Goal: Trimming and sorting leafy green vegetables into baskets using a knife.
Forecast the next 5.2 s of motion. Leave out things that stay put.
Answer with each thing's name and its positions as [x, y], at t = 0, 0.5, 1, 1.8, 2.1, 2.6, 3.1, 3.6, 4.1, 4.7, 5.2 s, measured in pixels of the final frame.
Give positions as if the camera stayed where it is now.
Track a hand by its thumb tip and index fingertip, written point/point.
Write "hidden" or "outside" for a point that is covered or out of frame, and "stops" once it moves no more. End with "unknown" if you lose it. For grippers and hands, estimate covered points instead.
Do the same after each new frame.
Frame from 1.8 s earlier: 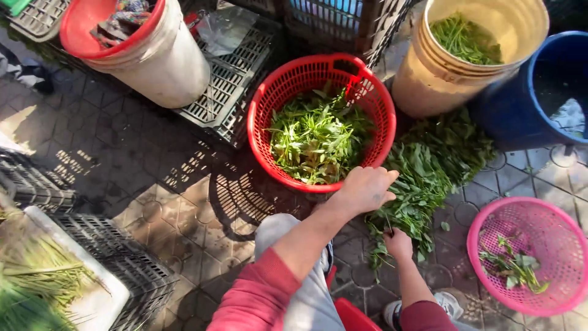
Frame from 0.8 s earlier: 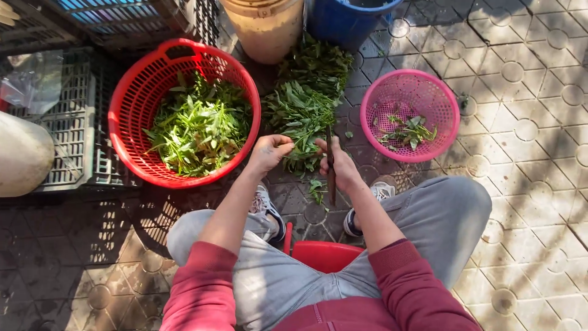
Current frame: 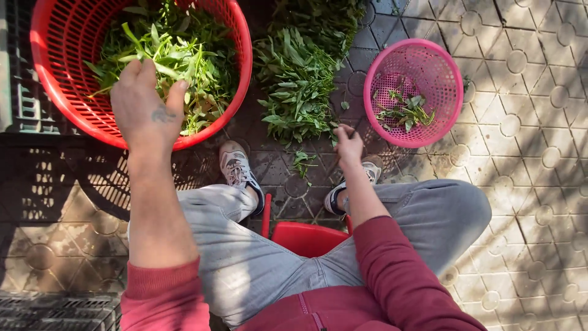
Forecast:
dark-bladed knife: [338, 158] [332, 127] [319, 154] [332, 129] [332, 127] [332, 134] [312, 169] [351, 153] [319, 124] [334, 156] [327, 146]
leafy green sprig: hidden [304, 121] [298, 133] hidden hidden hidden hidden hidden hidden hidden hidden
left hand: [186, 82]/[154, 62] [258, 102]/[255, 85] [294, 126]/[291, 128] [220, 99]/[203, 73] [247, 120]/[242, 89] [293, 122]/[294, 114] [295, 129]/[292, 128] [214, 81]/[196, 65] [252, 115]/[244, 86] [259, 125]/[253, 97] [273, 128]/[262, 110]
right hand: [338, 128]/[340, 126] [318, 119]/[318, 120] [326, 123]/[307, 122] [336, 97]/[338, 92] [327, 98]/[328, 95] [320, 110]/[321, 112] [307, 127]/[305, 125] [374, 123]/[363, 132] [313, 127]/[320, 117] [318, 140]/[321, 135] [309, 124]/[314, 124]

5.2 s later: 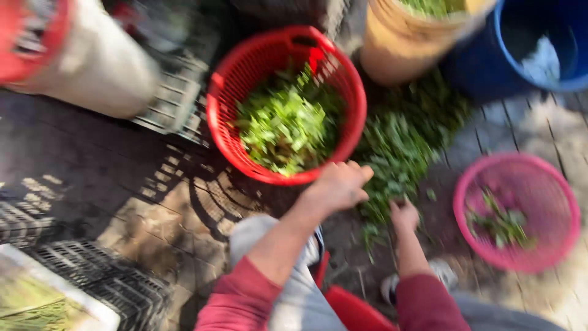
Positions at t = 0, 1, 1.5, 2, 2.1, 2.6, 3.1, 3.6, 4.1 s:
dark-bladed knife: [401, 229] [393, 205] [408, 225] [427, 227] [426, 230] [394, 241] [384, 245] [406, 239] [381, 182]
leafy green sprig: hidden hidden hidden [401, 199] [400, 204] [374, 207] [377, 213] hidden hidden
left hand: [365, 198]/[360, 179] [380, 206]/[383, 183] [369, 198]/[365, 181] [377, 192]/[381, 183] [385, 204]/[386, 196] [364, 202]/[364, 201] [368, 221]/[372, 204] [327, 147]/[313, 115] [351, 166]/[352, 144]
right hand: [389, 201]/[394, 203] [386, 204]/[390, 204] [399, 198]/[402, 199] [425, 203]/[425, 201] [424, 205]/[423, 203] [407, 206]/[387, 205] [399, 204]/[395, 207] [423, 210]/[423, 208] [378, 182]/[372, 175]

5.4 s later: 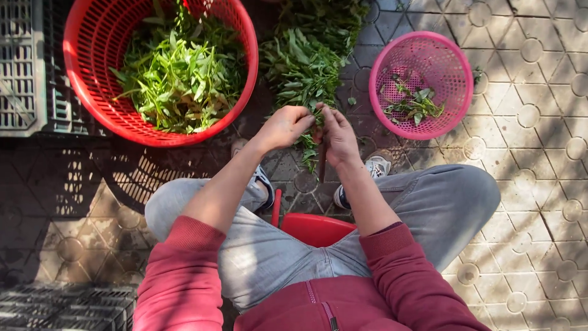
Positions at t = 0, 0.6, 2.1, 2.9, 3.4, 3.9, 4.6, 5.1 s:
dark-bladed knife: [322, 152] hidden [336, 149] [338, 129] [344, 136] [338, 139] [338, 116] [332, 116]
leafy green sprig: hidden hidden [315, 133] [306, 132] [293, 119] [310, 107] [286, 94] [292, 89]
left hand: [313, 119]/[311, 129] [193, 70]/[171, 65] [310, 126]/[311, 129] [304, 112]/[305, 117] [291, 102]/[298, 100] [302, 116]/[301, 116] [299, 103]/[297, 104] [296, 94]/[295, 102]
right hand: [326, 105]/[322, 105] [326, 125]/[324, 119] [348, 104]/[326, 114] [316, 127]/[316, 113] [341, 105]/[334, 105] [350, 101]/[327, 103] [319, 111]/[325, 107] [322, 110]/[321, 109]

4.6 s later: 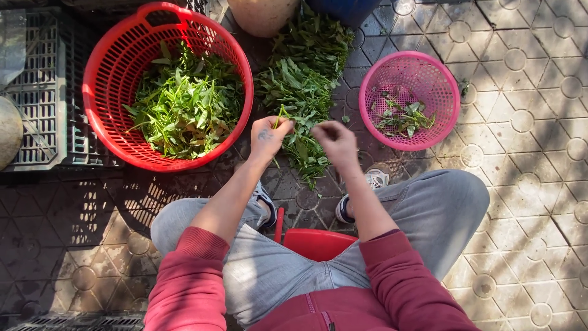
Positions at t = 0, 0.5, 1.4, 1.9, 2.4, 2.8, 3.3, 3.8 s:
dark-bladed knife: [331, 134] [325, 134] [332, 186] [323, 160] [329, 157] [322, 171] [336, 157] [329, 156]
leafy green sprig: hidden hidden hidden [289, 145] [309, 140] [302, 141] [298, 141] [281, 124]
left hand: [294, 124]/[293, 126] [289, 117]/[288, 124] [255, 145]/[249, 113] [260, 140]/[256, 114] [304, 143]/[303, 140] [302, 141]/[304, 138] [303, 128]/[302, 126] [280, 107]/[281, 111]
right hand: [312, 130]/[317, 126] [315, 129]/[314, 129] [337, 157]/[336, 164] [309, 140]/[312, 143] [316, 132]/[316, 135] [308, 133]/[305, 130] [330, 123]/[334, 124] [315, 131]/[317, 126]

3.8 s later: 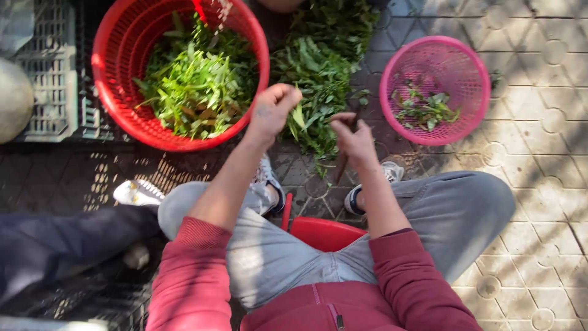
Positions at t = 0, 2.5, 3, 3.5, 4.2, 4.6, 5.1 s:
dark-bladed knife: [345, 150] hidden hidden [368, 109] [367, 127] [367, 139] [373, 136]
leafy green sprig: hidden hidden [334, 123] [338, 130] [332, 126] [335, 128] [319, 121]
left hand: [298, 95]/[299, 100] [315, 154]/[323, 142] [320, 133]/[324, 131] [327, 138]/[329, 136] [322, 131]/[321, 130] [321, 130]/[325, 127] [291, 137]/[293, 117]

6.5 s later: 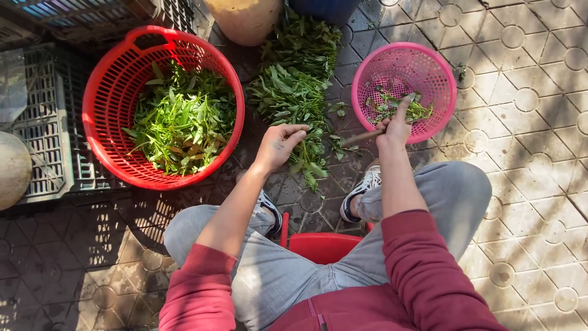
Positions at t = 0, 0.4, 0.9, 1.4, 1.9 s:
dark-bladed knife: [366, 137] [315, 136] [324, 142] [333, 148] [340, 152]
leafy green sprig: [308, 158] [291, 159] hidden hidden hidden
leafy green sprig: hidden hidden hidden [305, 161] [305, 144]
left hand: [304, 133]/[309, 127] [292, 135]/[289, 118] [184, 106]/[160, 96] [231, 121]/[221, 105] [291, 150]/[283, 144]
right hand: [409, 97]/[395, 117] [297, 141]/[294, 135] [336, 149]/[336, 145] [308, 155]/[309, 154] [322, 141]/[322, 137]

